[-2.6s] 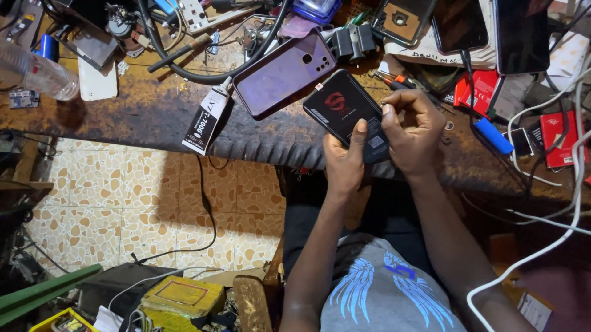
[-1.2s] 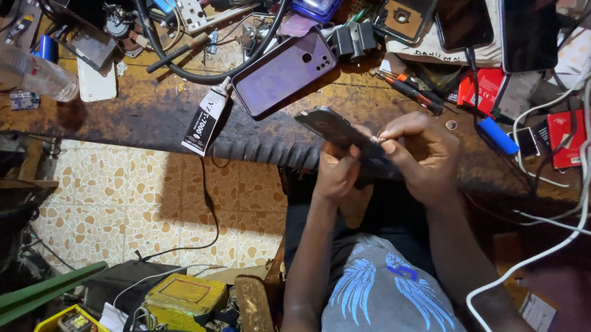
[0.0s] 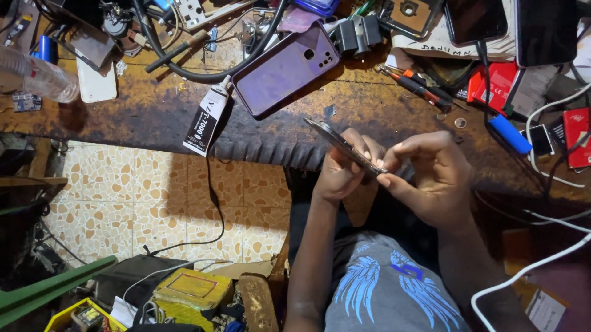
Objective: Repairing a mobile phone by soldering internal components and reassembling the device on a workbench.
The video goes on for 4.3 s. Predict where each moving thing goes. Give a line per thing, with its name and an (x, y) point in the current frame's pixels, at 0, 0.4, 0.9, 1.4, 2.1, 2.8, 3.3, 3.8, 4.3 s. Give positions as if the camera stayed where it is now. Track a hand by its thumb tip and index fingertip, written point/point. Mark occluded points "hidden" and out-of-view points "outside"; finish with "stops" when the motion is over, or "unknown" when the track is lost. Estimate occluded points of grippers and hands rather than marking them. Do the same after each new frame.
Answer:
right hand: (380, 177)/(396, 150) (401, 157)/(387, 153) (386, 155)/(386, 167) (382, 174)/(386, 167) (384, 169)/(386, 168) stops

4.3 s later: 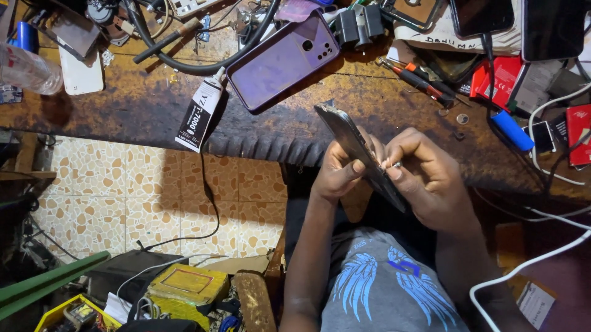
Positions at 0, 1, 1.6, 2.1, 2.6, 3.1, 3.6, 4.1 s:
black phone with red logo: (360, 158) (361, 159) (372, 163) (376, 165) (378, 163) (382, 166) (386, 167) (391, 173)
left hand: (368, 165)/(372, 160) (365, 165)/(372, 159) (366, 165)/(379, 164) (373, 169)/(381, 169) (381, 169)/(390, 170) (381, 175)/(391, 173) (386, 174)/(402, 180) (389, 181)/(399, 182)
right hand: (388, 166)/(387, 166) (383, 171)/(389, 163) (387, 179)/(402, 157) (402, 202)/(416, 201) (403, 186)/(404, 182) (405, 195)/(407, 188) (406, 193)/(409, 191) (411, 203)/(419, 195)

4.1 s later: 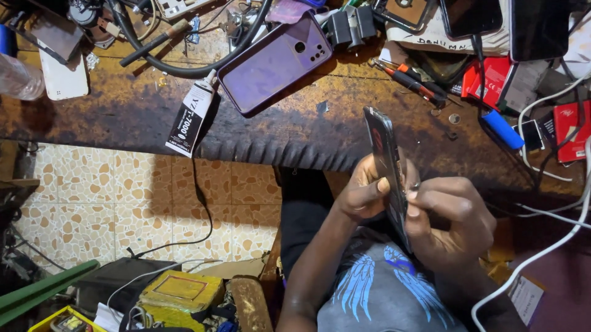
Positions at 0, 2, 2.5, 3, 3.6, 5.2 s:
black phone with red logo: (390, 175) (383, 171) (374, 163) (354, 144) (359, 142) (360, 144)
soldering iron with translucent handle and white cord: hidden hidden hidden (494, 157) (461, 151) (461, 162)
left hand: (388, 184)/(398, 184) (378, 171)/(392, 149) (369, 161)/(373, 133) (349, 144)/(350, 98) (354, 137)/(352, 96) (358, 139)/(354, 97)

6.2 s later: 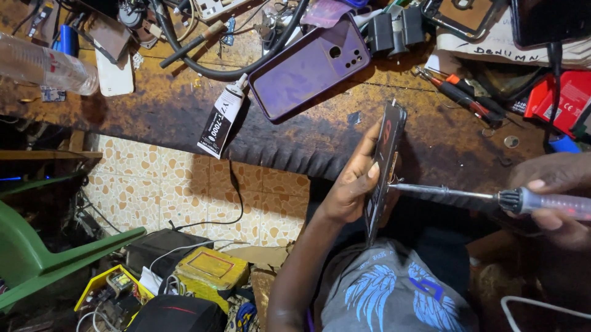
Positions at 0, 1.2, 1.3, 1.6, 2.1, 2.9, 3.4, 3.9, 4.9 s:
black phone with red logo: (385, 173) (387, 173) (387, 173) (388, 173) (388, 172) (388, 171) (379, 160) (397, 168) (378, 152)
soldering iron with translucent handle and white cord: (513, 200) (517, 204) (514, 206) (515, 206) (521, 205) (510, 141) (534, 192) (514, 178) (462, 139)
left hand: (380, 171)/(387, 119) (381, 171)/(388, 119) (381, 169)/(388, 119) (382, 171)/(389, 119) (382, 170)/(389, 118) (389, 161)/(414, 124) (389, 159)/(381, 121) (412, 168)/(382, 135) (394, 153)/(361, 118)
right hand: (525, 188)/(534, 215) (533, 188)/(564, 229) (532, 190)/(554, 230) (532, 200)/(560, 233) (539, 190)/(571, 232) (461, 183)/(491, 179) (544, 223)/(527, 225) unknown

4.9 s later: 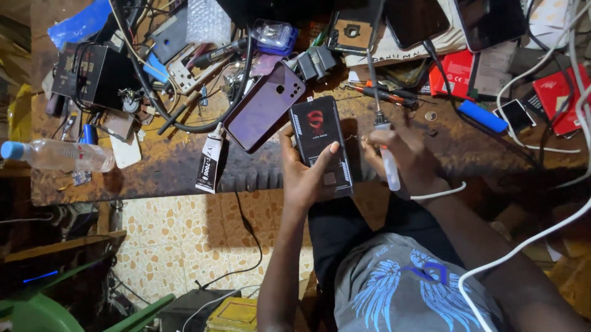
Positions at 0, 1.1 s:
left hand: (331, 144)/(302, 126) (345, 139)/(306, 110)

